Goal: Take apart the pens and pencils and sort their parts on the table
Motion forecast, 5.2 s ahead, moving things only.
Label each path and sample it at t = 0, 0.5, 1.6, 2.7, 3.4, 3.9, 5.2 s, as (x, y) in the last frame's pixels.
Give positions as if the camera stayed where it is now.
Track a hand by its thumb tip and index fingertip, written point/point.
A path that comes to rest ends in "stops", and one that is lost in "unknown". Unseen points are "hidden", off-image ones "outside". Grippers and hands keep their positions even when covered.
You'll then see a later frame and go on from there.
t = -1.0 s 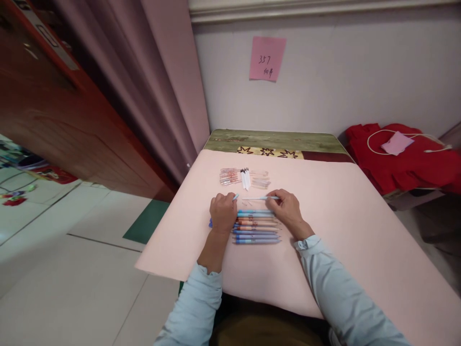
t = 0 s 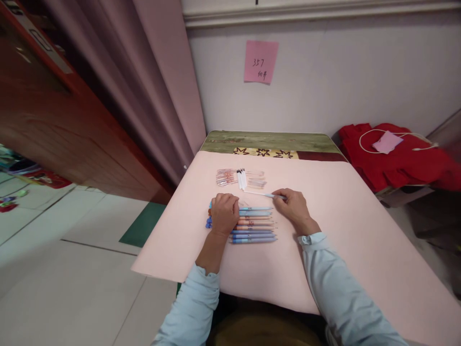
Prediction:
left hand: (237, 201)/(240, 202) (236, 202)/(240, 203) (236, 209)/(239, 207) (240, 210)/(243, 207) (244, 212)/(244, 212) (250, 213)/(252, 209) (250, 211)/(250, 208)
right hand: (279, 199)/(273, 196) (289, 194)/(283, 196) (280, 202)/(277, 199) (266, 206)/(264, 208) (258, 211)/(256, 212) (259, 211)/(253, 210) (265, 206)/(263, 210)

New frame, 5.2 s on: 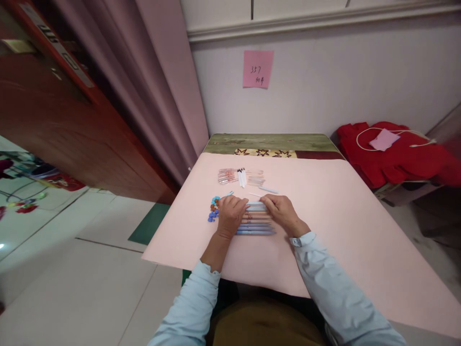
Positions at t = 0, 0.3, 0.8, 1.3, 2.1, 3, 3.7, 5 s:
light blue pen barrel: (256, 204) (260, 199) (269, 195) (275, 192) (272, 194) (267, 193) stops
light blue pen top: hidden (244, 201) (239, 201) (239, 199) (234, 201) (231, 197) hidden (227, 197)
white pen refill: hidden (250, 200) (252, 195) (256, 193) (247, 191) stops
left hand: (248, 205)/(249, 202) (243, 202)/(245, 198) (238, 201)/(242, 200) (236, 201)/(241, 197) (236, 201)/(238, 199) (230, 201)/(232, 199) (237, 201)/(240, 198) (250, 207)/(251, 205)
right hand: (262, 200)/(261, 204) (267, 197)/(265, 198) (272, 194)/(271, 194) (279, 192)/(278, 191) (276, 192)/(275, 195) (258, 208)/(258, 208) (260, 206)/(256, 206) (260, 201)/(263, 208)

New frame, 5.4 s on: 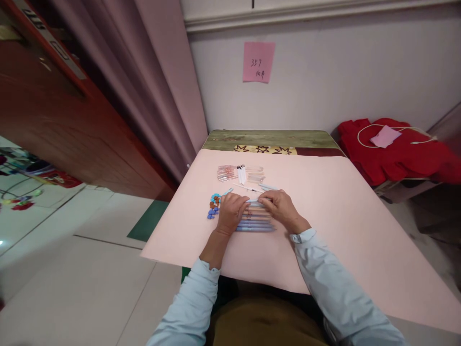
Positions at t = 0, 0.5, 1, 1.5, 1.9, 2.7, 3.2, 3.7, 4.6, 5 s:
light blue pen barrel: (256, 201) (271, 195) (279, 189) (282, 188) (277, 187) (275, 190) (274, 190) (273, 190) (269, 189) (269, 189)
light blue pen top: hidden (241, 199) (239, 201) (238, 200) (236, 199) (233, 194) (234, 195) (228, 194) (232, 196) hidden
left hand: (248, 202)/(249, 201) (243, 200)/(244, 197) (241, 200)/(243, 200) (239, 200)/(242, 198) (239, 198)/(238, 199) (237, 197)/(233, 187) (236, 196)/(232, 183) (232, 195)/(229, 190) (228, 197)/(230, 197) (234, 198)/(236, 198)
right hand: (260, 199)/(261, 205) (267, 197)/(268, 195) (276, 191)/(275, 190) (282, 190)/(280, 189) (276, 190)/(273, 189) (275, 191)/(275, 192) (275, 191)/(275, 192) (276, 189)/(276, 189) (263, 203)/(263, 204) (264, 202)/(263, 204)

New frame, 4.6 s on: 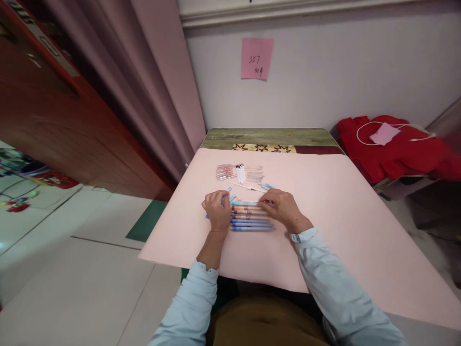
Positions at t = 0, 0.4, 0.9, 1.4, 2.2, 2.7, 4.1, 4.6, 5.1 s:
light blue pen barrel: (254, 204) (253, 203) (252, 202) (256, 198) (260, 197) (263, 197) (272, 192) (282, 188) (282, 188)
light blue pen top: (238, 204) (238, 203) (240, 202) (249, 197) hidden hidden (241, 196) (236, 193) (238, 193)
left hand: (226, 197)/(229, 196) (233, 197)/(235, 198) (245, 201)/(247, 199) (253, 197)/(254, 197) (253, 200)/(256, 196) (253, 198)/(251, 200) (247, 197)/(247, 195) (243, 196)/(243, 194) (242, 195)/(241, 194)
right hand: (262, 202)/(262, 203) (263, 202)/(262, 204) (259, 200)/(258, 204) (261, 196)/(261, 201) (263, 198)/(259, 202) (259, 197)/(260, 194) (267, 193)/(268, 192) (277, 188)/(278, 189) (281, 188)/(279, 189)

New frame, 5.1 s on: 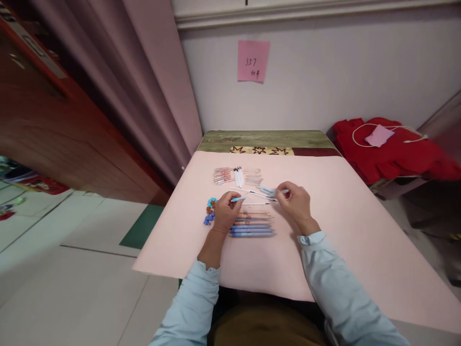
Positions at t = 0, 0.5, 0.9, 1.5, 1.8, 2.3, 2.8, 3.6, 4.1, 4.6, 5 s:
light blue pen barrel: (282, 192) (272, 195) (270, 195) (271, 195) (270, 198) (262, 198) hidden hidden hidden hidden hidden
light blue pen top: (237, 199) (238, 201) (237, 196) (224, 194) (228, 196) (226, 197) stops
peach pen barrel: (259, 212) (259, 212) (259, 212) (259, 212) (259, 212) (253, 212) (255, 203) (255, 204) (254, 204) (255, 203) (260, 201)
left hand: (242, 200)/(240, 199) (240, 201)/(241, 200) (240, 198)/(240, 197) (228, 194)/(227, 192) (228, 197)/(230, 194) (231, 198)/(233, 198) (248, 205)/(248, 203) stops
right hand: (281, 192)/(279, 193) (271, 197)/(269, 196) (270, 196)/(268, 196) (271, 197)/(268, 195) (269, 199)/(267, 198) (261, 211)/(260, 212) (262, 203)/(259, 202) (260, 204)/(258, 208) (258, 206)/(254, 205) (257, 205)/(255, 200) (258, 202)/(260, 203)

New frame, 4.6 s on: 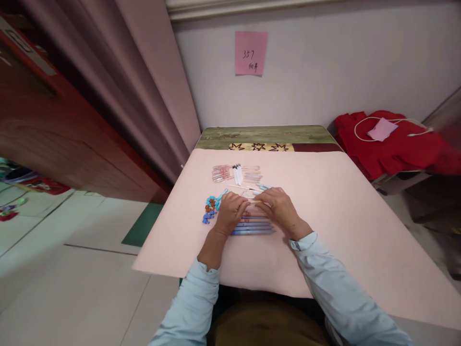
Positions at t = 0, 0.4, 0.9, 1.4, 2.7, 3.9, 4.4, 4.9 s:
peach pen barrel: (254, 201) (259, 200) (260, 201) (261, 200) (272, 189) (264, 193) hidden hidden
brown pen top: hidden hidden hidden (243, 203) (236, 201) (226, 198) hidden hidden
peach pen with brown top: (250, 215) (250, 215) (250, 215) (250, 215) (250, 215) (246, 212) (251, 201) (252, 203)
left hand: (248, 201)/(248, 206) (249, 202)/(250, 203) (249, 203)/(249, 206) (247, 202)/(247, 205) (243, 200)/(241, 203) (229, 196)/(230, 198) (246, 202)/(248, 195) (249, 203)/(251, 204)
right hand: (256, 203)/(254, 199) (257, 200)/(259, 202) (257, 202)/(259, 203) (262, 200)/(263, 201) (274, 193)/(273, 192) (259, 211)/(259, 213) (261, 201)/(260, 201) (257, 203)/(255, 206)

